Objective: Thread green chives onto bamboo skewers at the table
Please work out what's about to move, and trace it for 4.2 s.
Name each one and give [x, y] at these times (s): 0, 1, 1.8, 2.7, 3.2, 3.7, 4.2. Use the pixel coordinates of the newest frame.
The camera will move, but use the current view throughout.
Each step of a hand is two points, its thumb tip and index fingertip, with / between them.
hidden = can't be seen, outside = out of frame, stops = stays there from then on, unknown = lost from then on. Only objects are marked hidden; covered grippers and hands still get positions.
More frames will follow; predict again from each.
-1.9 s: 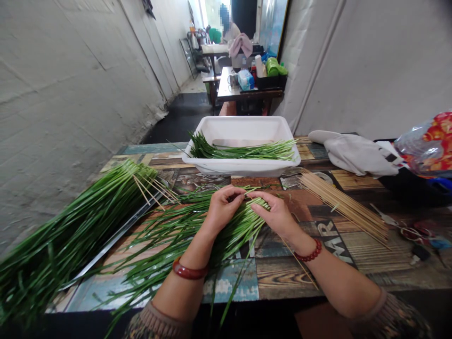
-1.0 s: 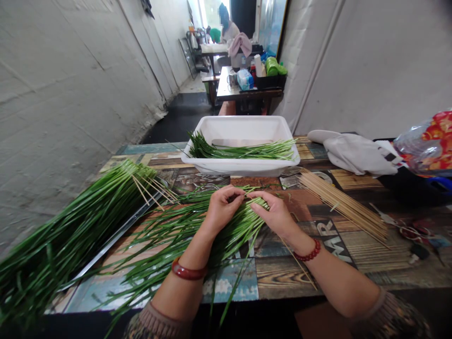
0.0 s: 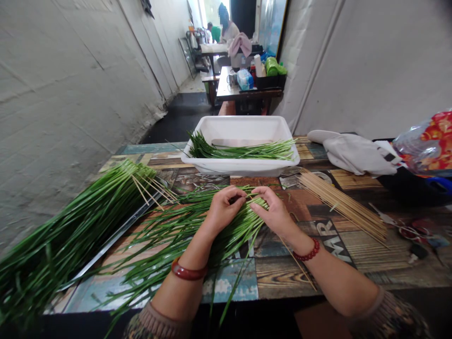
left hand: [244, 198]/[247, 200] [235, 200]/[241, 201] [241, 195]/[245, 193] stops
right hand: [252, 205]/[253, 194] [255, 206]/[253, 205] [253, 202]/[249, 198] stops

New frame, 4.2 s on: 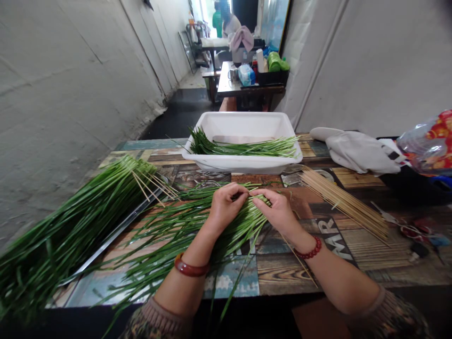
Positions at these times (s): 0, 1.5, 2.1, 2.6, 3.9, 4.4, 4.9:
left hand: [245, 194]/[249, 197] [244, 187]/[240, 194] [193, 187]/[204, 174] unknown
right hand: [254, 199]/[249, 196] [275, 180]/[262, 185] [259, 183]/[246, 184] unknown

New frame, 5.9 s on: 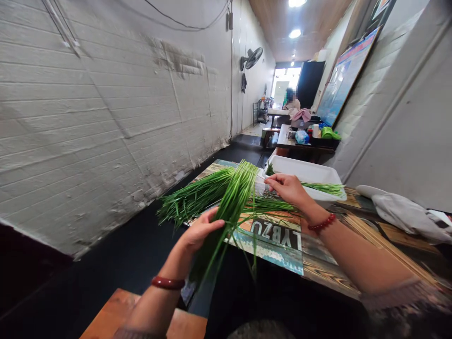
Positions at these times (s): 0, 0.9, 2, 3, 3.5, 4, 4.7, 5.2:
chives threaded on a bamboo skewer: [227, 212] [195, 192] [203, 181] stops
white plastic tub: [305, 180] [305, 180] [305, 180] [305, 180] [298, 176] stops
thick bunch of green chives: [311, 186] [311, 186] [311, 186] [311, 186] [311, 186] [301, 164] [303, 158] [302, 158]
left hand: [225, 223]/[229, 212] [223, 186]/[219, 171] [248, 208]/[251, 202] [296, 187]/[302, 179] [297, 189]/[299, 190] stops
right hand: [266, 181]/[264, 184] [236, 183]/[238, 178] [311, 209]/[307, 208] [321, 191]/[316, 185] [330, 181]/[325, 180] [318, 196]/[316, 186] [325, 188]/[322, 184] [313, 187]/[318, 183]

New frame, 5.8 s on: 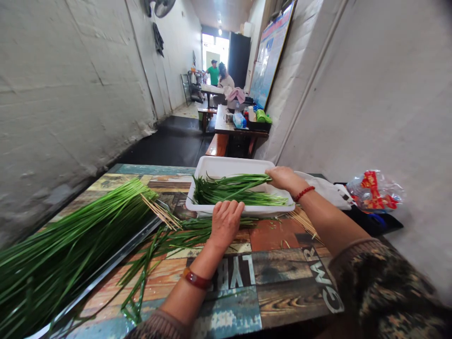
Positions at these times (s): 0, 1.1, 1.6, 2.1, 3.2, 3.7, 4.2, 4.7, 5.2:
white plastic tub: [238, 185] [302, 218] stops
thick bunch of green chives: [233, 185] [253, 171] [259, 193] [248, 192] [195, 249] [202, 242] [202, 235] stops
left hand: [240, 211]/[243, 208] [283, 202]/[269, 189] [275, 237]/[263, 218] [267, 233]/[258, 221] [235, 259]/[233, 239] [228, 252]/[234, 232] [227, 236]/[235, 227] [228, 242]/[237, 219] [229, 241]/[237, 221]
right hand: [268, 183]/[268, 178] [248, 234]/[246, 226] [237, 248]/[238, 231] [237, 246]/[236, 232] [247, 241]/[238, 232] [267, 218]/[262, 207] [271, 206]/[265, 202] [274, 226]/[269, 216] [285, 224]/[279, 222]

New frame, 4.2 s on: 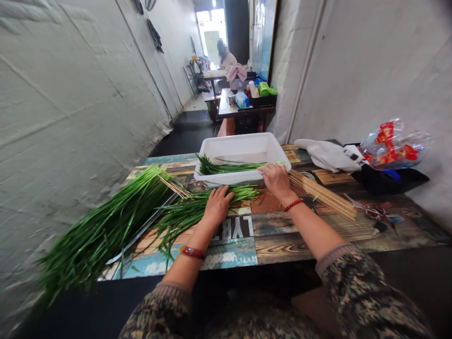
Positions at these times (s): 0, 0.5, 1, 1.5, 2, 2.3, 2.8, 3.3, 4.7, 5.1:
thick bunch of green chives: [206, 202] [207, 202] [207, 204] [205, 204] [204, 205] [204, 206] [196, 202] [205, 205] [195, 213] [194, 207]
short chive leaf scrap: hidden hidden hidden hidden [265, 185] [275, 177] [295, 177] [316, 167] hidden hidden
left hand: [228, 203]/[235, 195] [229, 207]/[234, 188] [229, 206]/[235, 190] [227, 208]/[232, 192] [227, 210]/[233, 199] [228, 210]/[233, 199] [228, 203]/[231, 191] [228, 209]/[234, 195] [234, 218]/[233, 196] [220, 205]/[227, 191]
right hand: [263, 173]/[258, 170] [265, 189]/[262, 182] [275, 187]/[272, 187] [270, 192]/[264, 185] [267, 189]/[265, 190] [284, 187]/[282, 187] [310, 182]/[303, 179] [322, 177]/[318, 173] [245, 204]/[240, 196] [245, 203]/[242, 192]

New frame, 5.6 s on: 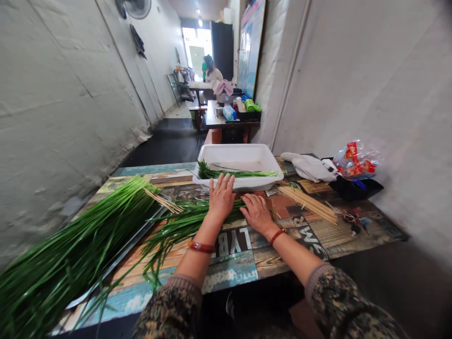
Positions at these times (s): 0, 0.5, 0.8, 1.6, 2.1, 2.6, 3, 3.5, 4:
white plastic tub: [237, 166] [232, 174] [232, 174] [240, 171] [239, 172] [246, 175] stops
thin bunch of green chives: [233, 173] [233, 173] [233, 173] [236, 174] [237, 163] [217, 176] [214, 190] [223, 193] [223, 190]
left hand: [233, 193]/[236, 177] [233, 198]/[237, 190] [233, 199]/[236, 196] [230, 198]/[234, 186] [231, 200]/[234, 185] [240, 198]/[245, 194] [234, 218]/[234, 217] [206, 212]/[206, 212] [210, 214]/[204, 207]
right hand: [242, 208]/[241, 198] [244, 206]/[241, 200] [253, 196]/[247, 191] [262, 168]/[261, 167] [267, 159]/[270, 159] [252, 195]/[246, 194] [247, 213]/[247, 222] [251, 215]/[251, 224] [249, 214]/[245, 218]

